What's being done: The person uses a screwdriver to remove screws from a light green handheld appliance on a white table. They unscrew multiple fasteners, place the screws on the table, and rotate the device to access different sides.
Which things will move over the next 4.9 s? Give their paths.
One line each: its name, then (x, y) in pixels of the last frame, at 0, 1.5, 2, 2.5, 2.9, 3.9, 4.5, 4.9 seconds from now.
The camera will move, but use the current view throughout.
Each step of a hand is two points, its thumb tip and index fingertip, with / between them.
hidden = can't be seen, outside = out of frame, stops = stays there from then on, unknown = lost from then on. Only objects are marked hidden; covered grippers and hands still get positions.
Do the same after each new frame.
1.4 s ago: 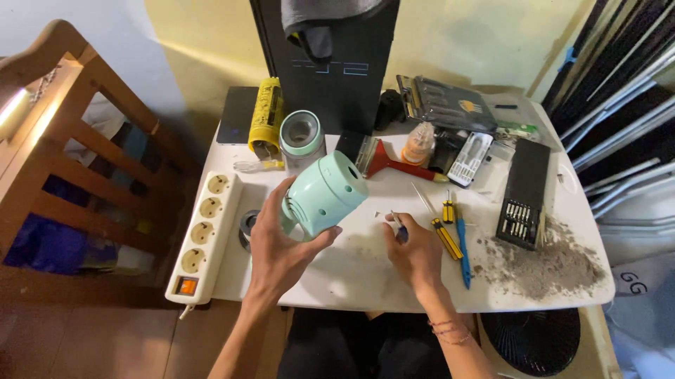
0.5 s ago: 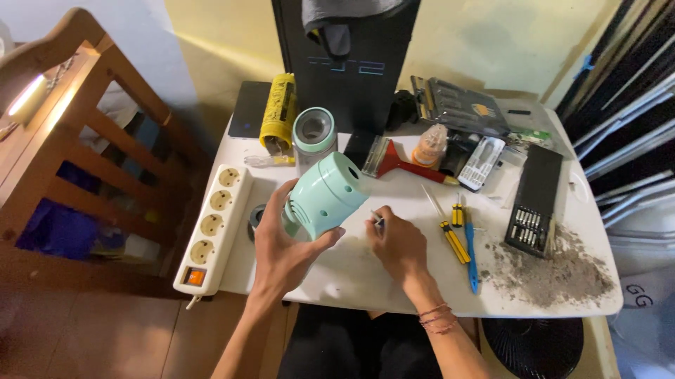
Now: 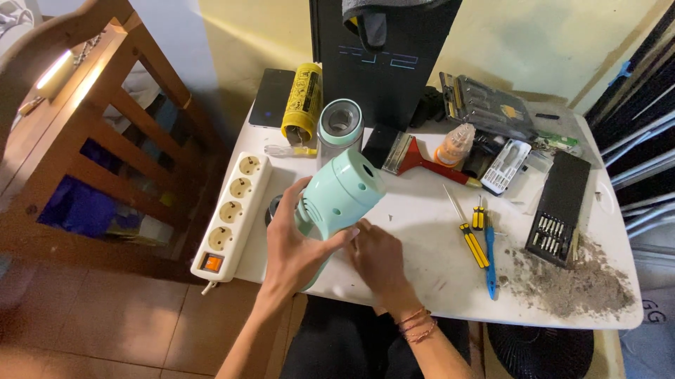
light green handheld vacuum body: (333, 200) (358, 219) (382, 226) (383, 227) (384, 230) (381, 227) stops
blue-handled screwdriver: (354, 244) (421, 228) (444, 238) (445, 239) (450, 241) (452, 233) (450, 240) (455, 239)
left hand: (351, 233)/(311, 178) (373, 252)/(347, 193) (387, 255)/(380, 196) (353, 275)/(348, 216) (352, 279)/(344, 214) (353, 276)/(332, 206) (356, 271)/(335, 204) (357, 270)/(336, 206)
right hand: (345, 237)/(351, 226) (413, 222)/(416, 216) (433, 235)/(441, 220) (436, 236)/(441, 220) (438, 240)/(443, 223) (452, 242)/(455, 217) (451, 242)/(452, 233) (446, 236)/(450, 221)

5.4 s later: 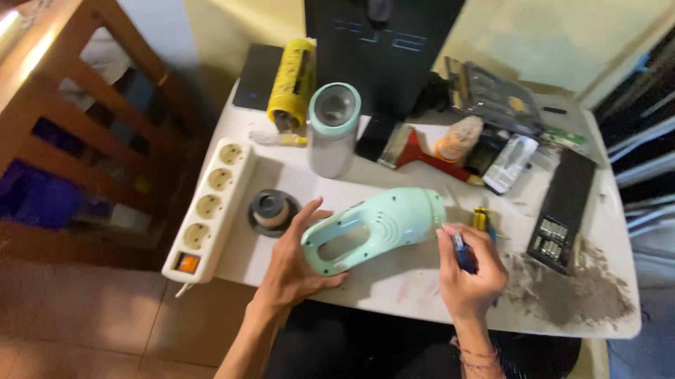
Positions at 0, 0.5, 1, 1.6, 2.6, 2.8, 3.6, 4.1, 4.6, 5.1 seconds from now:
light green handheld vacuum body: (378, 224) (381, 221) (381, 223) (382, 223) (386, 219) (388, 216) (390, 216) (392, 217) (390, 220) (395, 214)
blue-handled screwdriver: (462, 253) (335, 254) (325, 246) (331, 254) (325, 242) (327, 237) (326, 246) (328, 243) (324, 248) (325, 242)
right hand: (442, 231)/(453, 228) (320, 252)/(322, 240) (312, 246)/(311, 229) (326, 261)/(321, 242) (309, 245)/(321, 236) (312, 242)/(323, 227) (325, 257)/(334, 245) (327, 237)/(335, 233) (337, 259)/(336, 244) (334, 251)/(334, 228)

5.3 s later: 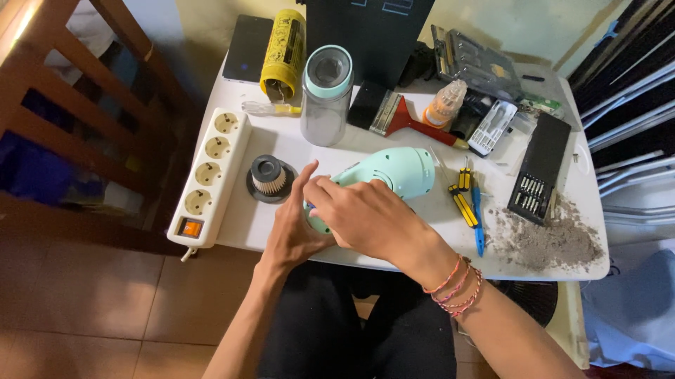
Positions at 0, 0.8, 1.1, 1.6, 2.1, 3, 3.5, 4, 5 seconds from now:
light green handheld vacuum body: (378, 174) (401, 174) stops
blue-handled screwdriver: (310, 206) (364, 216) (367, 215) (368, 217) (360, 215) (360, 213) (354, 216) (355, 215) hidden
left hand: (344, 234)/(313, 161) (374, 224)/(349, 172) (376, 223)/(349, 171) (375, 222)/(347, 170) (376, 225)/(349, 170) (360, 220)/(348, 171) (359, 220)/(348, 173) (363, 219)/(349, 173) (366, 222)/(349, 175)
right hand: (323, 212)/(325, 195) (369, 227)/(375, 211) (370, 228)/(374, 210) (368, 228)/(372, 211) (375, 225)/(368, 209) (366, 225)/(370, 210) (360, 225)/(374, 215) (352, 227)/(372, 212) (357, 220)/(367, 209)

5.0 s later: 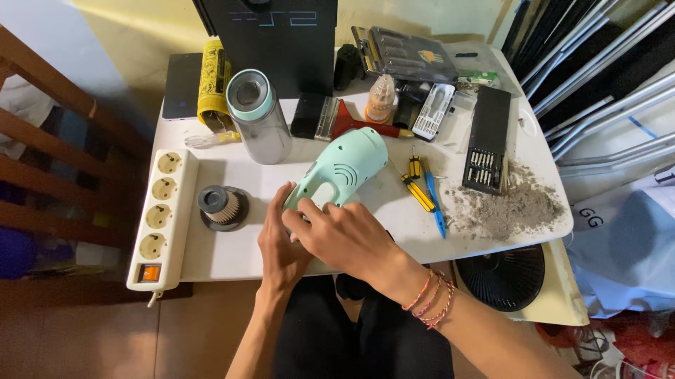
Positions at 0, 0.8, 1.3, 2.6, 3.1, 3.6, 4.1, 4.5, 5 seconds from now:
left hand: (317, 226)/(288, 185) (313, 220)/(285, 183) (319, 227)/(287, 182) (311, 221)/(284, 186) (316, 226)/(282, 187) (315, 228)/(287, 190) (304, 219)/(275, 181) (314, 222)/(273, 177) (319, 231)/(273, 181)
right hand: (296, 228)/(302, 215) (284, 230)/(291, 209) (291, 236)/(296, 217) (296, 221)/(295, 214) (291, 223)/(275, 200) (301, 226)/(291, 216) (282, 230)/(299, 219) (292, 226)/(290, 222) (296, 220)/(291, 215)

